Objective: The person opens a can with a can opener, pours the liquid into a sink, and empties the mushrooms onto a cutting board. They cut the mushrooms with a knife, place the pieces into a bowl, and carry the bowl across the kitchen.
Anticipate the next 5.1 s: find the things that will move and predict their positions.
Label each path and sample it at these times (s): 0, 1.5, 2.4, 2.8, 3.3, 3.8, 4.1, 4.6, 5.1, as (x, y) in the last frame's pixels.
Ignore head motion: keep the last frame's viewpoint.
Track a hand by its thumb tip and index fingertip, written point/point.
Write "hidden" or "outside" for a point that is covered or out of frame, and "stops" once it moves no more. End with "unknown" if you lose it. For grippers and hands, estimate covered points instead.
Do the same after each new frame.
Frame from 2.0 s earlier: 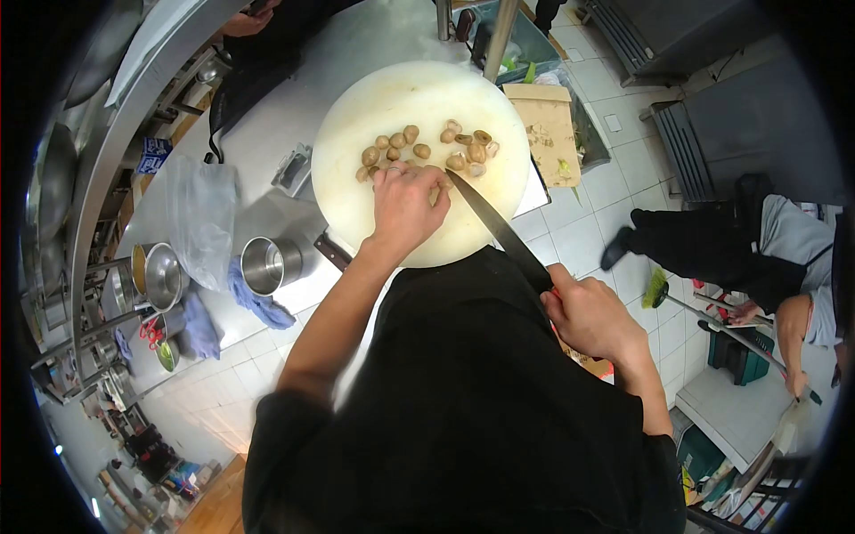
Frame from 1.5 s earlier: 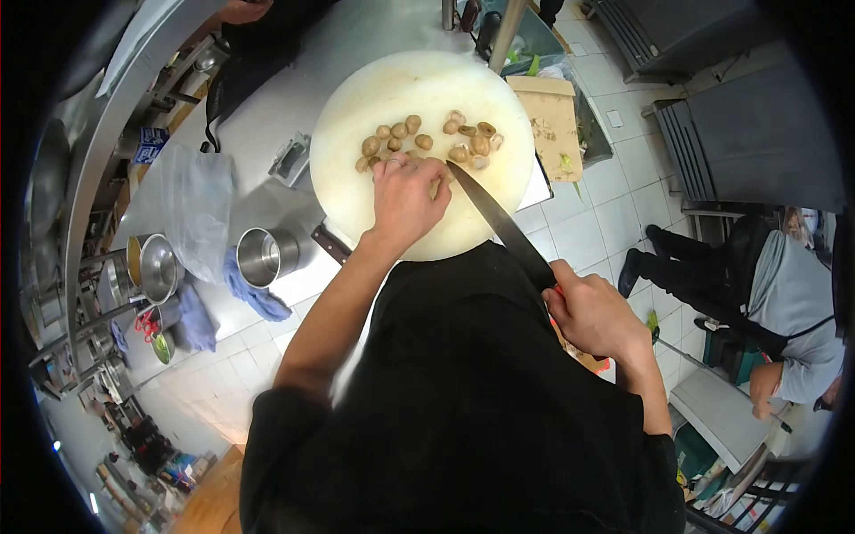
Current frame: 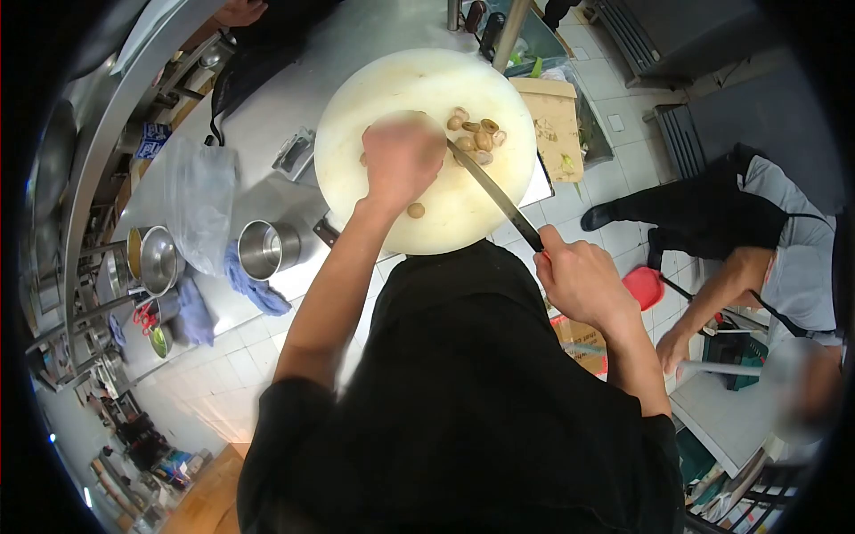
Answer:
red-handled kitchen knife: (509, 210) (486, 209) (475, 191) (453, 164) (485, 203) (478, 179) (480, 179) (457, 160) (510, 218)
left hand: (434, 146)/(435, 141) (407, 125)/(405, 116) (410, 125)/(405, 119) (409, 126)/(405, 119) (393, 133)/(391, 123) (405, 125)/(397, 122) (404, 124)/(401, 117) (404, 126)/(401, 123) (408, 170)/(406, 162)
right hand: (543, 253)/(554, 244) (518, 257)/(530, 249) (506, 237)/(517, 227) (478, 200)/(493, 195) (526, 253)/(536, 246) (515, 224)/(527, 218) (520, 226)/(532, 220) (495, 195)/(507, 191) (555, 276)/(567, 268)

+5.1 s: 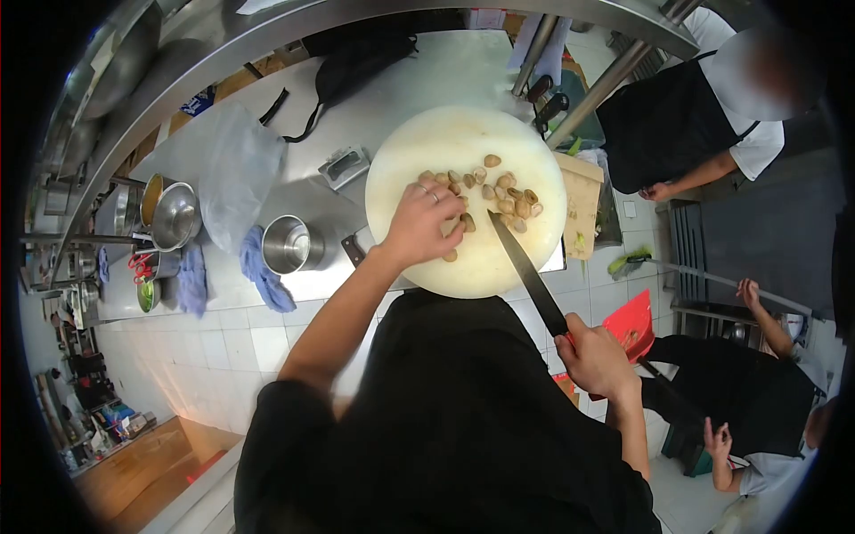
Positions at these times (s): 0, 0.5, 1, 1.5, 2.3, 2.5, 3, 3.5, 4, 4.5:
red-handled kitchen knife: (533, 282) (514, 285) (499, 273) (520, 309) (517, 275) (516, 272) (525, 298) (518, 269) (513, 266) (507, 255)
left hand: (457, 218)/(457, 210) (465, 228)/(462, 224) (462, 229)/(461, 226) (451, 204)/(453, 193) (464, 211)/(465, 208) (466, 211)/(467, 209) (464, 209)/(464, 207) (458, 197)/(459, 188) (456, 199)/(457, 193) (454, 198)/(454, 193)
right hand: (560, 339)/(571, 334) (541, 340)/(555, 333) (522, 321)/(536, 317) (552, 362)/(564, 356) (541, 324)/(552, 321) (541, 323)/(553, 318) (550, 340)/(562, 340) (541, 323)/(552, 320) (538, 311)/(548, 309) (537, 303)/(548, 296)

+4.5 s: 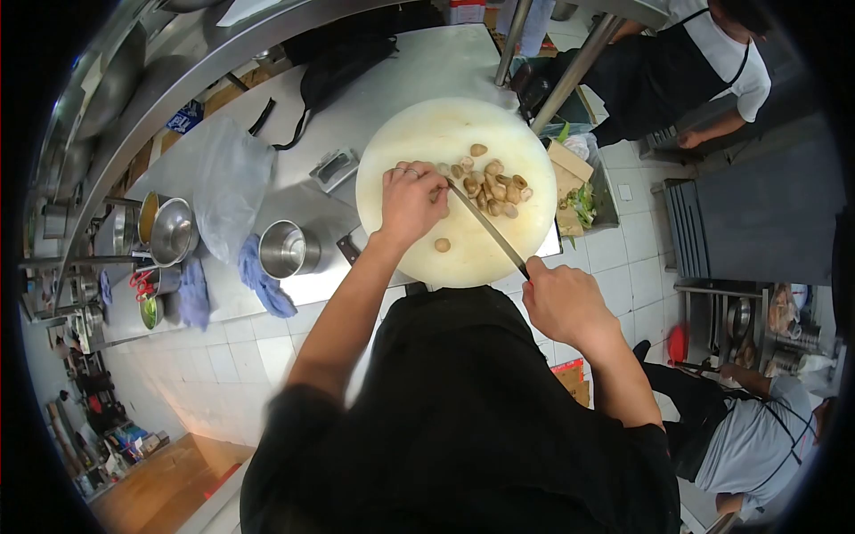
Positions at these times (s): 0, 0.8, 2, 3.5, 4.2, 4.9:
red-handled kitchen knife: (498, 239) (515, 249) (496, 229) (498, 249) (502, 267) (509, 260)
left hand: (442, 188)/(441, 184) (440, 189)/(439, 183) (438, 190)/(436, 184) (442, 211)/(445, 207) (429, 210)/(423, 196) (443, 218)/(439, 209)
right hand: (531, 285)/(542, 277) (552, 293)/(558, 286) (528, 267)/(538, 261) (537, 290)/(547, 284) (544, 313)/(552, 307) (550, 302)/(559, 293)

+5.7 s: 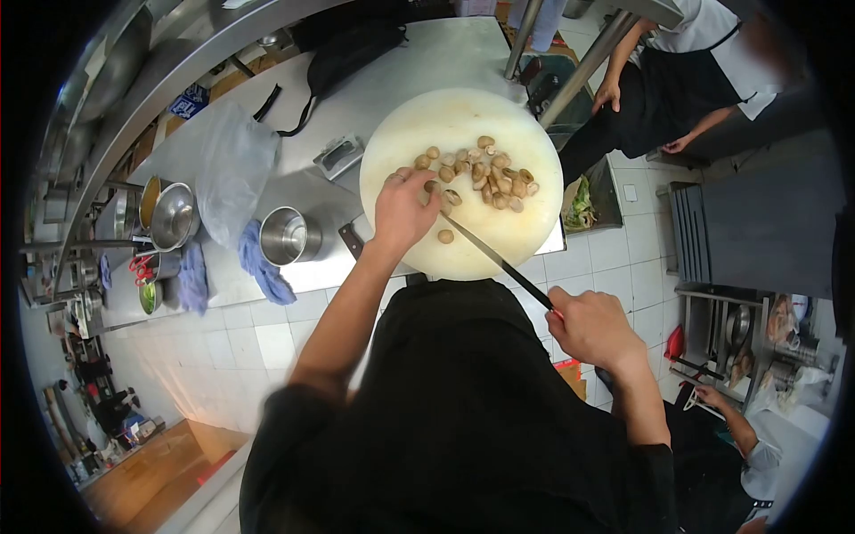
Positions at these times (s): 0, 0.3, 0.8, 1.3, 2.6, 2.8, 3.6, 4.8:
red-handled kitchen knife: (508, 267) (523, 246) (506, 267) (494, 249) (515, 276) (514, 274) (501, 278) (498, 235)
left hand: (430, 187)/(430, 174) (433, 192)/(429, 181) (430, 200)/(428, 190) (432, 201)/(429, 192) (446, 239)/(444, 235) (444, 241)/(444, 235) (420, 162)/(410, 148) (431, 169)/(427, 162)
right hand: (553, 314)/(563, 307) (561, 297)/(571, 293) (548, 309)/(559, 303) (531, 292)/(544, 287) (567, 319)/(577, 313) (564, 314)/(574, 306) (550, 316)/(559, 312) (523, 275)/(536, 275)

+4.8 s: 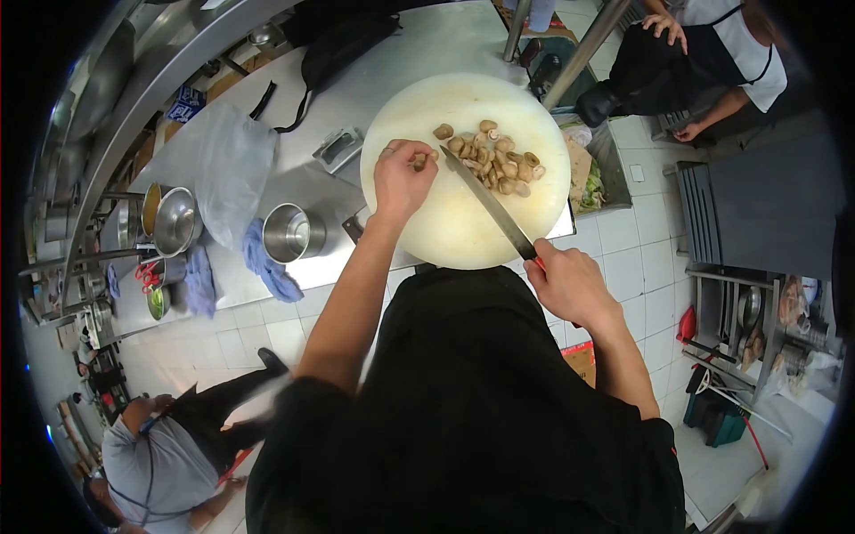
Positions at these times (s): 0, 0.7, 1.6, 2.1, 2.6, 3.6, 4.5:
red-handled kitchen knife: (505, 222) (489, 202) (498, 220) (497, 219) (475, 201) (477, 234) (570, 219)
left hand: (432, 156)/(428, 150) (430, 156)/(428, 152) (423, 171)/(420, 161) (419, 172)/(415, 161) (418, 173)/(417, 167) (409, 182)/(407, 174) (439, 167)/(418, 130)
right hand: (532, 263)/(546, 261) (524, 239)/(536, 238) (533, 264)/(548, 262) (533, 259)/(547, 256) (510, 231)/(522, 228) (512, 275)/(526, 271) (594, 274)/(607, 276)

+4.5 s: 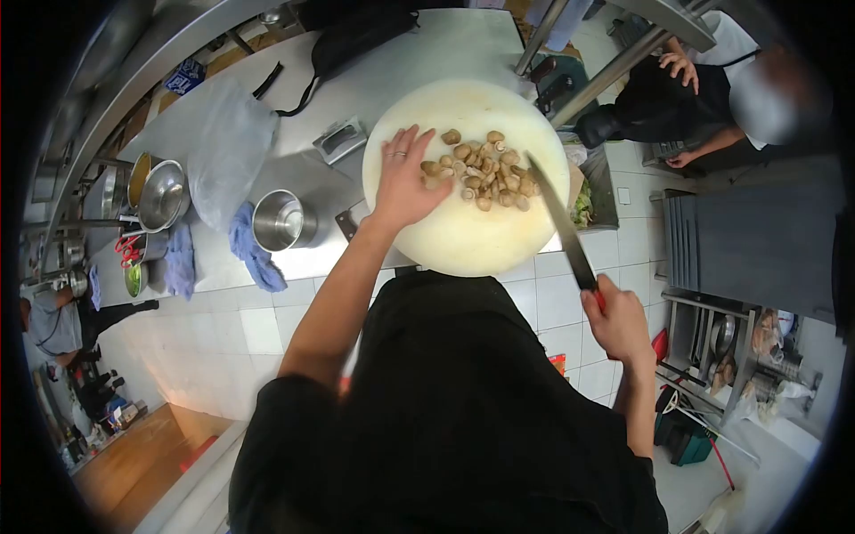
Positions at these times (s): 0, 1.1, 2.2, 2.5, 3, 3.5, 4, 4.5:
red-handled kitchen knife: (568, 238) (507, 262) (554, 183) (547, 223) (485, 241) (326, 245) (529, 227) (440, 243)
bunch of brown mushroom pieces: (488, 171) (483, 182) (285, 224) stops
bunch of brown mushroom pieces: hidden (490, 162) (490, 162) (485, 194) (475, 179) (273, 208) (276, 224) (276, 224)
left hand: (444, 172)/(429, 133) (492, 178)/(488, 169) (481, 245)/(437, 163) (497, 220)/(468, 132) (490, 176)/(482, 159) (277, 186)/(272, 182) (400, 209)/(376, 170) (416, 184)/(410, 164)
right hand: (586, 293)/(597, 295) (514, 283)/(511, 286) (561, 217)/(567, 208) (557, 254)/(556, 257) (489, 264)/(488, 269) (347, 259)/(366, 258) (541, 253)/(533, 259) (461, 267)/(466, 276)

